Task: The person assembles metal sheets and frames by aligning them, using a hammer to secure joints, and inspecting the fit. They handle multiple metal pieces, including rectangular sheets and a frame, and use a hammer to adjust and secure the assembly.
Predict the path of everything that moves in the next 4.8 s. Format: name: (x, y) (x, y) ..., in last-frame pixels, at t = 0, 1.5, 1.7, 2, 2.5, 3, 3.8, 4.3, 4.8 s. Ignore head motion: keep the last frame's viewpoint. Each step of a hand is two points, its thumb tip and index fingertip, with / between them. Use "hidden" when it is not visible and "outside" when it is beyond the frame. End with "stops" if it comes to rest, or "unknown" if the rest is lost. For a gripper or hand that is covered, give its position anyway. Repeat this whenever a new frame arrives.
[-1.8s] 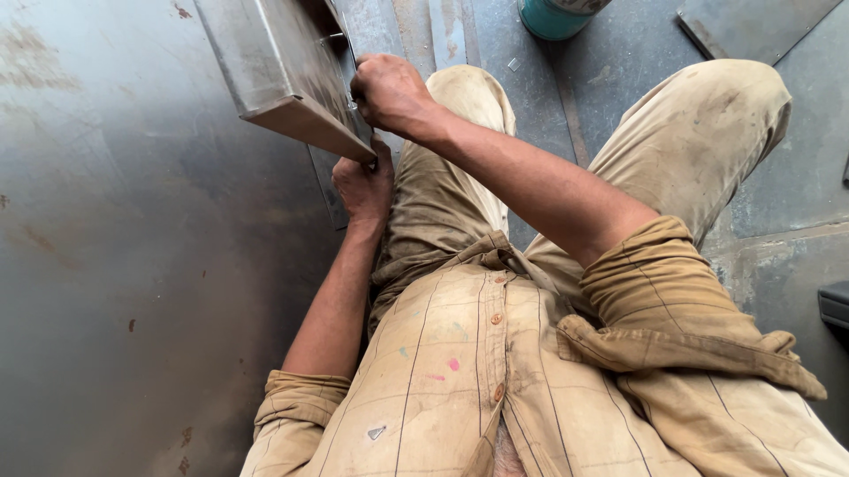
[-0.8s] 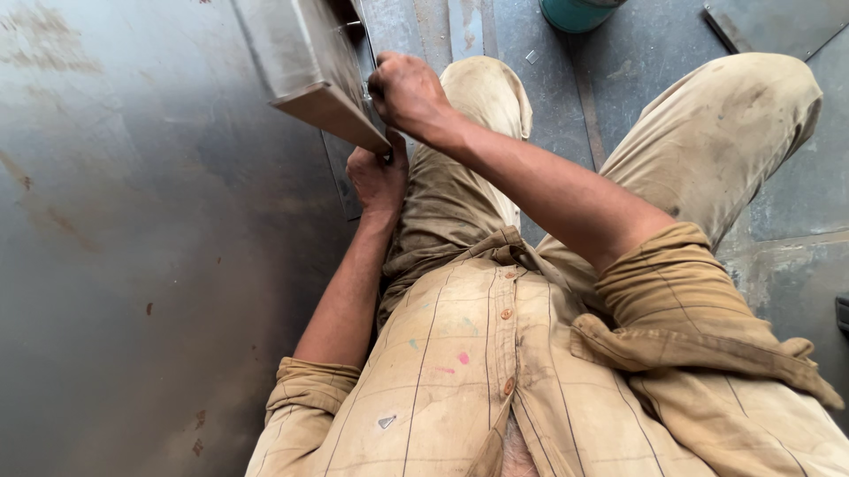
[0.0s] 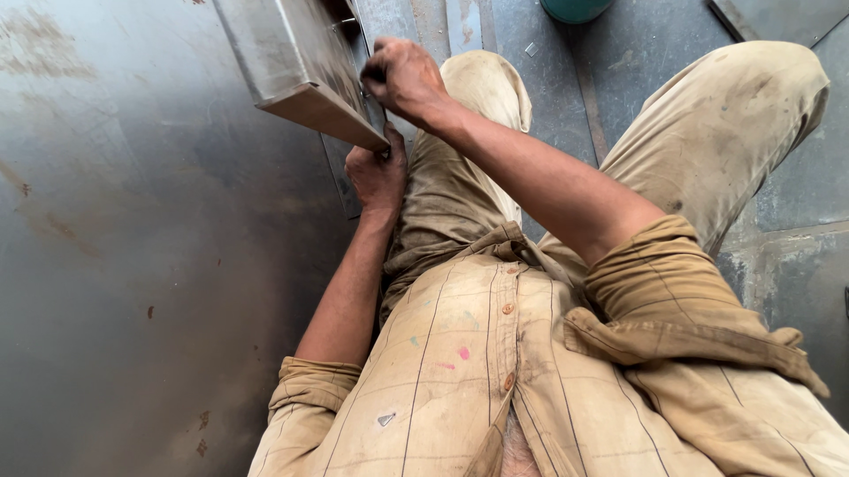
rectangular metal door panel with keyhole: (305, 56) outside outside outside outside outside outside outside outside
shiny square sheet-metal assembly: hidden hidden hidden hidden (355, 93) (351, 74) outside outside outside
left hand: (392, 126)/(390, 145) (390, 124)/(386, 142) (397, 127)/(374, 128) (400, 142)/(377, 125) (348, 145)/(373, 147) (356, 135)/(361, 139) outside outside (364, 69)/(349, 90)
right hand: (366, 80)/(364, 78) (399, 128)/(392, 42) (333, 172)/(333, 32) (359, 88)/(376, 63) outside outside outside outside outside

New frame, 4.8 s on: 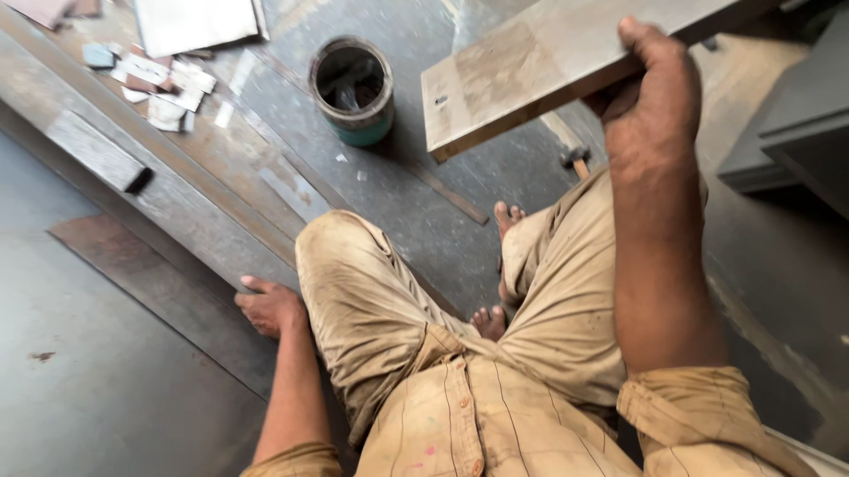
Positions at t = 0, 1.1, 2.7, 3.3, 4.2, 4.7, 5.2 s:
rectangular metal door panel with keyhole: (570, 60) (523, 32) (339, 87) (350, 84) stops
left hand: (247, 277)/(247, 296) (250, 282)/(256, 305) (827, 53)/(813, 40) (778, 49)/(778, 45) outside outside outside
right hand: (638, 24)/(629, 19) outside (401, 35)/(395, 59) outside/(577, 13) (577, 64)/(573, 79) (586, 61)/(578, 77) (590, 41)/(577, 61)

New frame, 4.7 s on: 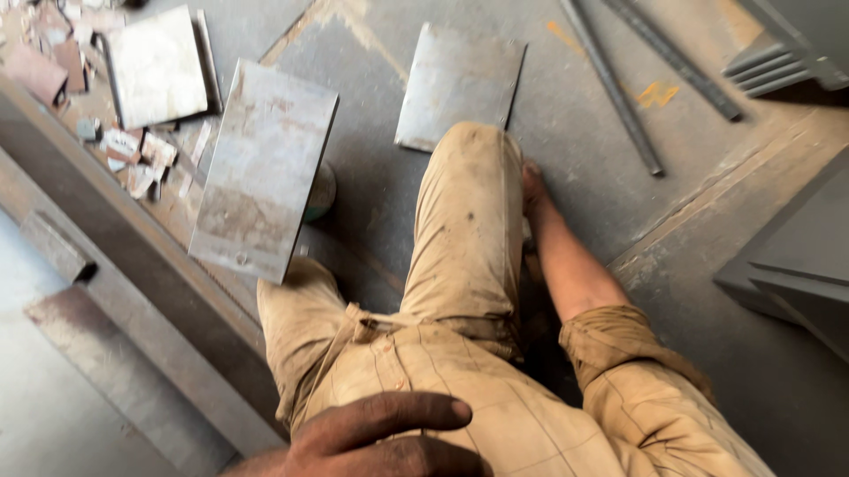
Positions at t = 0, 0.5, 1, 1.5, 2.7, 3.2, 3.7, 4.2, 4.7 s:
grey riveted square sheet-metal assembly: (460, 86) (460, 86) (451, 75) (482, 27) (541, 157) (532, 142) (506, 119) (491, 88) (442, 104)
left hand: outside/(466, 476) outside/(401, 455) (287, 368)/(282, 354) (318, 298)/(308, 296) (361, 231)/(375, 203) (358, 223)/(360, 193) (331, 216)/(331, 193) (316, 215)/(327, 189) (274, 205)/(292, 192)
right hand: (503, 147)/(497, 161) (500, 132)/(491, 148) (476, 86)/(467, 93) (442, 101)/(450, 108) (437, 267)/(433, 257) (426, 250)/(422, 246) (418, 246)/(414, 243) (407, 245)/(402, 234) (386, 253)/(383, 254)

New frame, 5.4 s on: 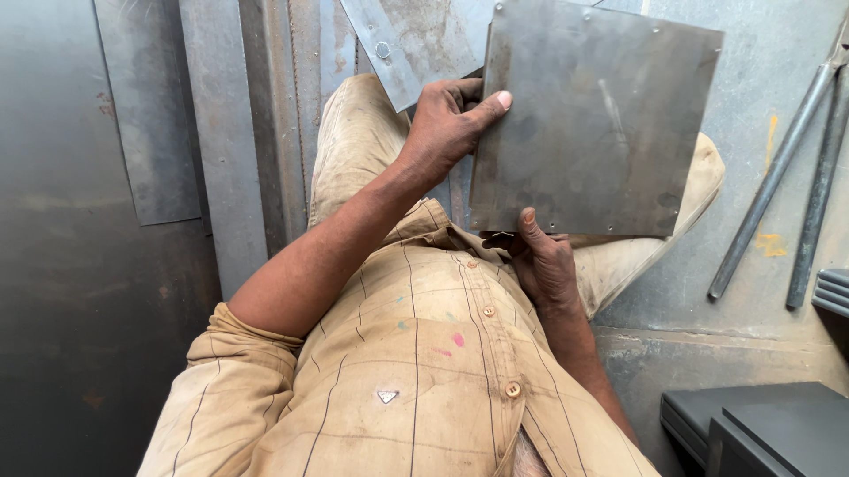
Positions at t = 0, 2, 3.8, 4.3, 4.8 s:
grey riveted square sheet-metal assembly: (593, 119) (445, 41) hidden hidden (365, 84)
left hand: (506, 99)/(506, 103) (244, 1)/outside unknown
right hand: (530, 214)/(508, 227) (511, 79)/(538, 54) (515, 66)/(520, 84) (488, 188)/(495, 196) (459, 294)/(468, 287)

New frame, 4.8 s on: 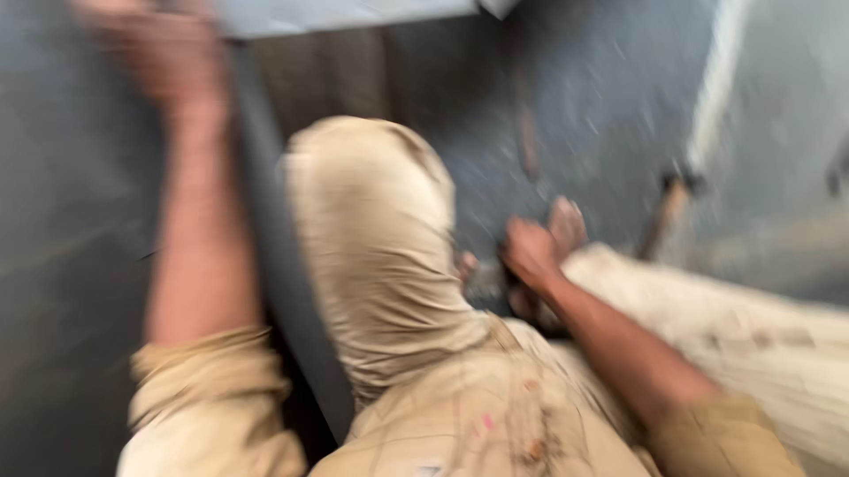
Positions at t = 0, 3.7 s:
grey riveted square sheet-metal assembly: (348, 13) outside
wooden-handled hammer: (667, 212) (227, 33)
short steel punch: (515, 281) outside
right hand: (500, 244)/(510, 234) (352, 89)/(391, 108)

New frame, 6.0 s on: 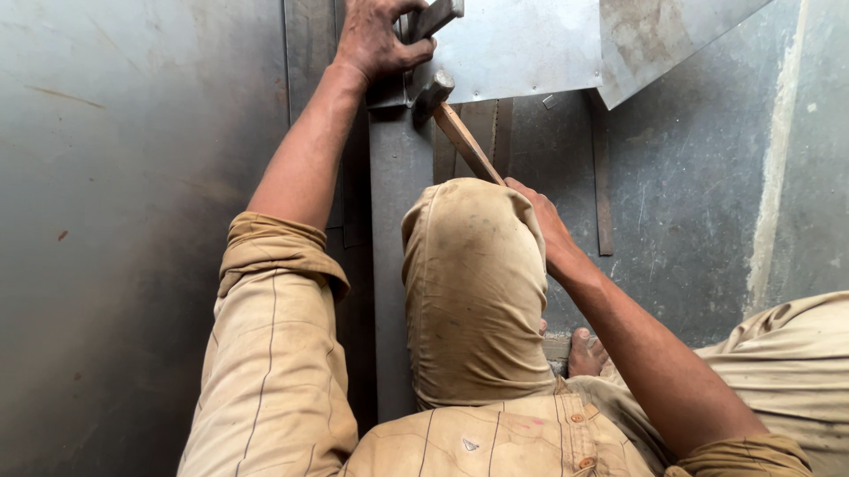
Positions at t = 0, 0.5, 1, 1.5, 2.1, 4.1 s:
grey riveted square sheet-metal assembly: (511, 40) (519, 53) (512, 54) (502, 10) (524, 8) (821, 137)
wooden-handled hammer: (462, 139) (602, 114) (530, 105) (544, 194) (558, 282) (558, 282)
short steel punch: (432, 19) (425, 38) (420, 38) (420, 31) (337, 148) (379, 20)
left hand: (430, 47)/(423, 11) (423, 64)/(418, 32) (420, 65)/(414, 30) (418, 62)/(411, 31) (376, 146)/(369, 165) (392, 18)/(366, 24)
right hand: (492, 206)/(503, 208) (581, 180)/(573, 195) (525, 175)/(523, 186) (528, 261)/(532, 258) (519, 45)/(513, 58) outside

